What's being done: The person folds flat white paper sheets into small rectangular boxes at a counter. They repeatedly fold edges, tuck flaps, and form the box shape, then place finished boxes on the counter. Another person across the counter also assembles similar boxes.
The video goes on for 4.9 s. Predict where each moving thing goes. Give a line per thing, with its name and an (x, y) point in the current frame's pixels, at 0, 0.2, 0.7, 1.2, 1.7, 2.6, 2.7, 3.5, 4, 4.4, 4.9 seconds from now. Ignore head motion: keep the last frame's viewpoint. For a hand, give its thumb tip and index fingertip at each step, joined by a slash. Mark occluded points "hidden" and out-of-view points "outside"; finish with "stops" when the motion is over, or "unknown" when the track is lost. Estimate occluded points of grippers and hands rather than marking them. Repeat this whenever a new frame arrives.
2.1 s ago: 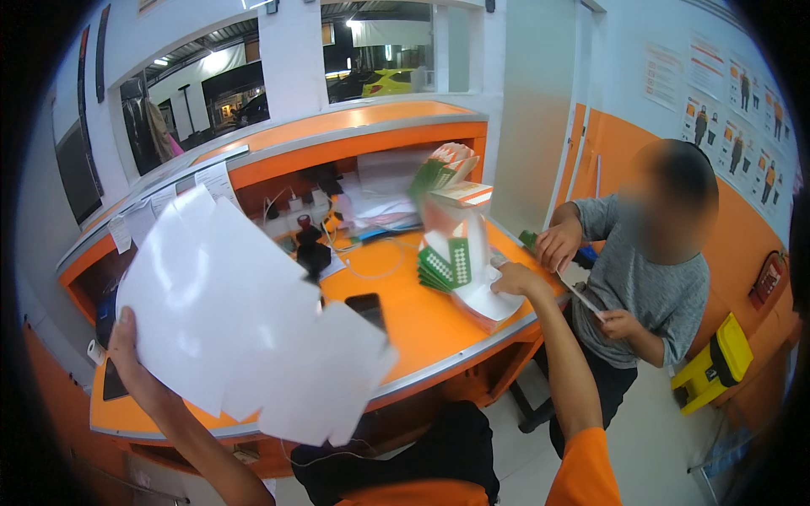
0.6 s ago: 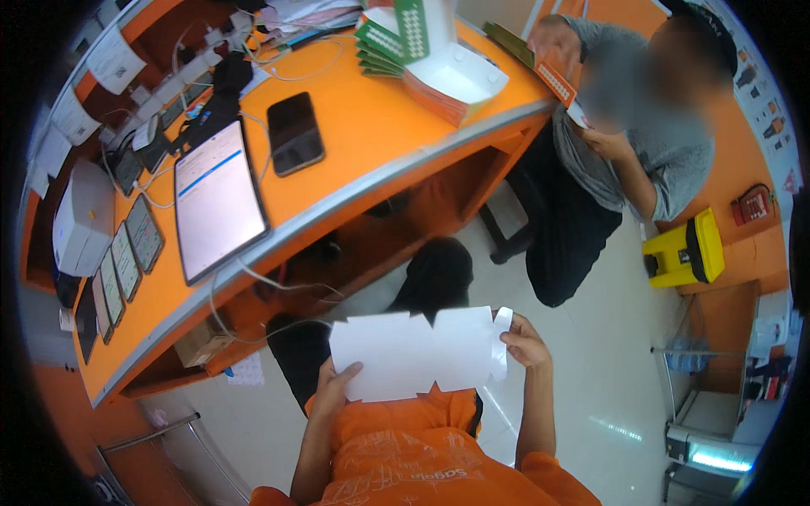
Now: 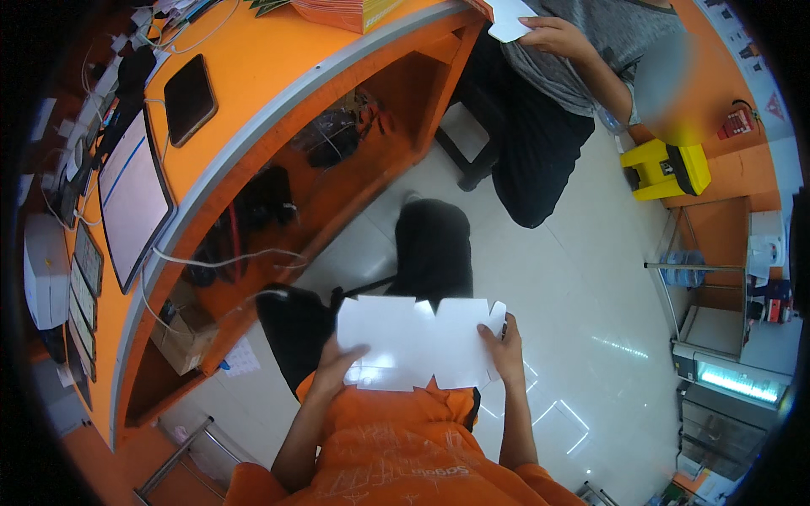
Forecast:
stack of flat white box blanks: (418, 344) (413, 335) (413, 344) (412, 353) (413, 351) (412, 351) (410, 348) (408, 336) (405, 337) (405, 335) (363, 352)
left hand: (369, 348)/(358, 329) (364, 337)/(343, 310) (360, 361)/(325, 336) (358, 375)/(323, 355) (356, 374)/(321, 354) (372, 361)/(341, 340) (371, 359)/(339, 338) (370, 346)/(344, 326) (369, 343)/(344, 322) (361, 337)/(347, 320) (353, 329)/(348, 318)
right hand: (482, 330)/(496, 314) (476, 324)/(500, 303) (477, 337)/(512, 318) (475, 351)/(515, 339) (474, 350)/(513, 338) (489, 338)/(521, 320) (489, 335)/(522, 318) (484, 328)/(508, 299) (484, 320)/(492, 314) (488, 323)/(496, 317) (519, 320)/(522, 303)

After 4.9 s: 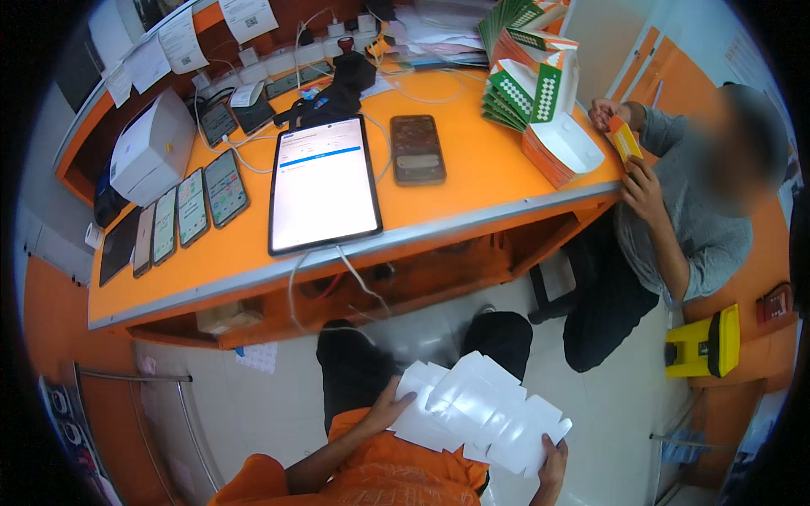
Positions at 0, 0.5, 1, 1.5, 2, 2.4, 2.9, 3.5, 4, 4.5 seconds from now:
stack of flat white box blanks: (424, 412) (417, 412) (397, 375) (361, 64) (385, 46) (383, 28) (413, 47) (425, 63) stops
white box blank with green and orange print: (494, 412) (489, 410) (556, 398) (509, 396) (495, 399) (490, 397) (489, 399) (500, 409) (529, 398) (510, 374)
left hand: (414, 391)/(411, 381) (417, 403)/(412, 387) (314, 373)/(310, 331) (335, 74)/(323, 69) (374, 42)/(362, 42) (371, 36)/(360, 35) (421, 45)/(417, 60) (457, 166)/(442, 170) (470, 377)/(475, 352) (444, 372)/(447, 350)
right hand: (542, 438)/(549, 426) (529, 438)/(534, 426) (568, 445)/(570, 433) (540, 433)/(541, 423) (526, 440)/(528, 430) (523, 435)/(524, 425) (519, 433)/(523, 421) (529, 444)/(544, 426) (567, 438)/(574, 426) (537, 414)/(537, 408)

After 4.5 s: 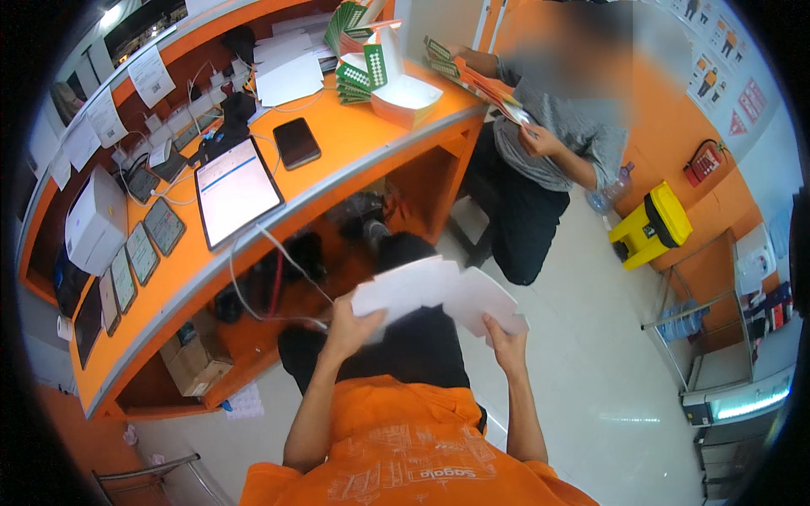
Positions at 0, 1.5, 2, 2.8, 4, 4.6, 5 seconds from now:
white box blank with green and orange print: (440, 291) (397, 321) (409, 313) (426, 332) (393, 349) (379, 342) (402, 336)
left hand: (381, 309)/(377, 291) (350, 330)/(348, 324) (361, 323)/(361, 322) (369, 334)/(371, 331) (385, 348)/(388, 339) (372, 350)/(371, 335) (347, 336)/(346, 325)
right hand: (488, 319)/(486, 315) (445, 305)/(445, 294) (448, 319)/(445, 301) (507, 346)/(478, 327) (393, 353)/(397, 351) (386, 346)/(387, 339) (462, 327)/(455, 319)

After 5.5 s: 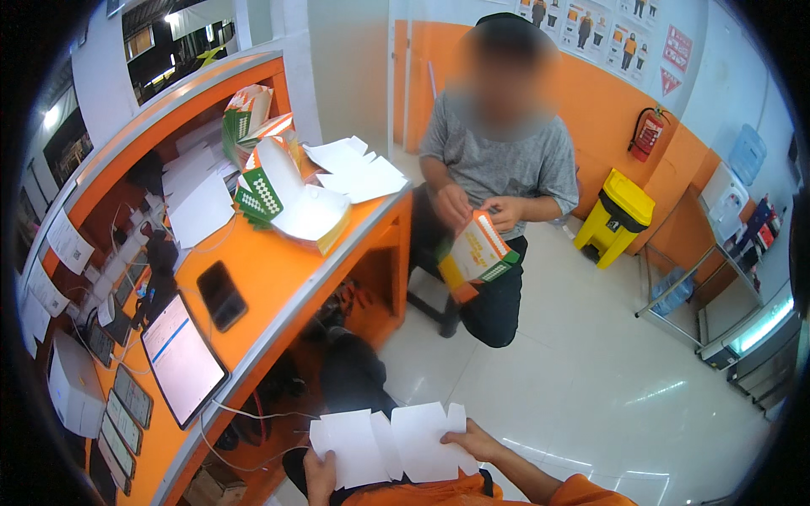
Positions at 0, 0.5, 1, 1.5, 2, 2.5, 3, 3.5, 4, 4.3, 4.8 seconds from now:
white box blank with green and orange print: (387, 444) (394, 455) (398, 446) (403, 448) (392, 440) (392, 442) (390, 456) (373, 475) (376, 488) (375, 495) (391, 460)
left hand: (331, 453)/(329, 443) (349, 443)/(344, 441) (345, 437)/(332, 431) (362, 427)/(332, 421) (319, 448)/(318, 444) (336, 455)/(335, 448) (357, 487)/(353, 483) outside/(352, 505) outside outside (365, 500)/(366, 496)
right hand: (441, 436)/(437, 432) (421, 463)/(420, 458) (438, 448)/(436, 446) (441, 448)/(436, 441) (447, 444)/(443, 438) (445, 426)/(440, 421) (430, 417)/(431, 402) (415, 420)/(419, 411) (412, 430)/(411, 422) (403, 442)/(405, 427) (421, 418)/(423, 400)

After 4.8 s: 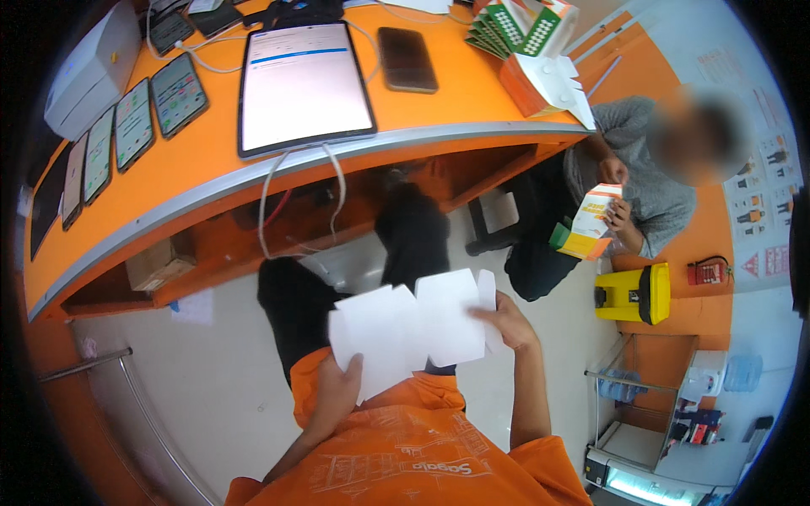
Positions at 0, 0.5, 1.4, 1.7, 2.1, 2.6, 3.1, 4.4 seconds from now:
white box blank with green and orange print: (411, 329) (409, 321) (381, 336) (391, 321) (418, 313) (452, 286) (422, 302) (408, 295)
left hand: (358, 357)/(356, 351) (392, 347)/(393, 342) (351, 360)/(348, 356) (334, 345)/(328, 338) (363, 294)/(365, 291) (436, 217)/(433, 209) (401, 254)/(397, 244) (418, 224)/(414, 220)
right hand: (469, 307)/(472, 292) (424, 341)/(433, 321) (446, 309)/(447, 304) (462, 295)/(462, 297) (489, 324)/(489, 314) (476, 261)/(471, 244) (452, 281)/(453, 268) (461, 258)/(463, 252)

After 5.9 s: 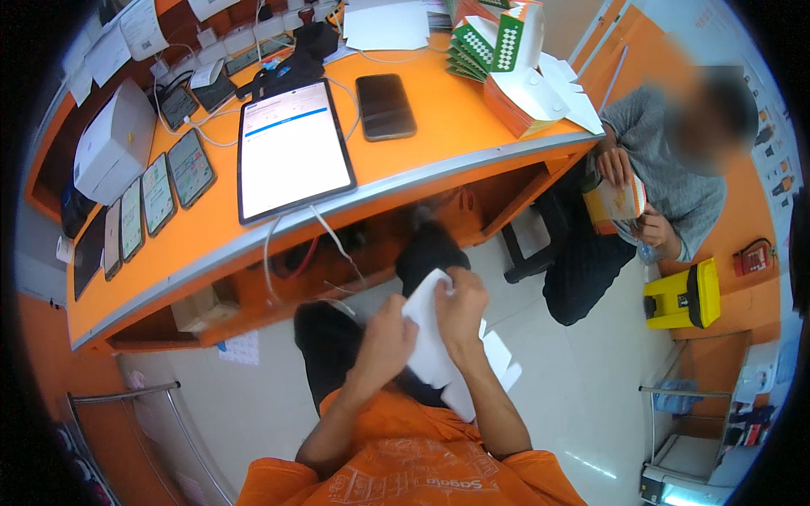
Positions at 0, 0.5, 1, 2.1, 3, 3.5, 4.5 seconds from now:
white box blank with green and orange print: (443, 347) (464, 333) (427, 329) (433, 339) (444, 345) (437, 343) (423, 346)
left hand: (410, 319)/(404, 309) (396, 332)/(392, 319) (397, 267)/(400, 260) (410, 309)/(403, 305) (419, 317)/(417, 313) (427, 333)/(426, 327) (397, 355)/(394, 344)
right hand: (443, 281)/(448, 271) (397, 309)/(399, 297) (458, 281)/(468, 266) (458, 317)/(466, 308) (469, 311)/(478, 298) (452, 324)/(455, 305) (463, 353)/(468, 345)

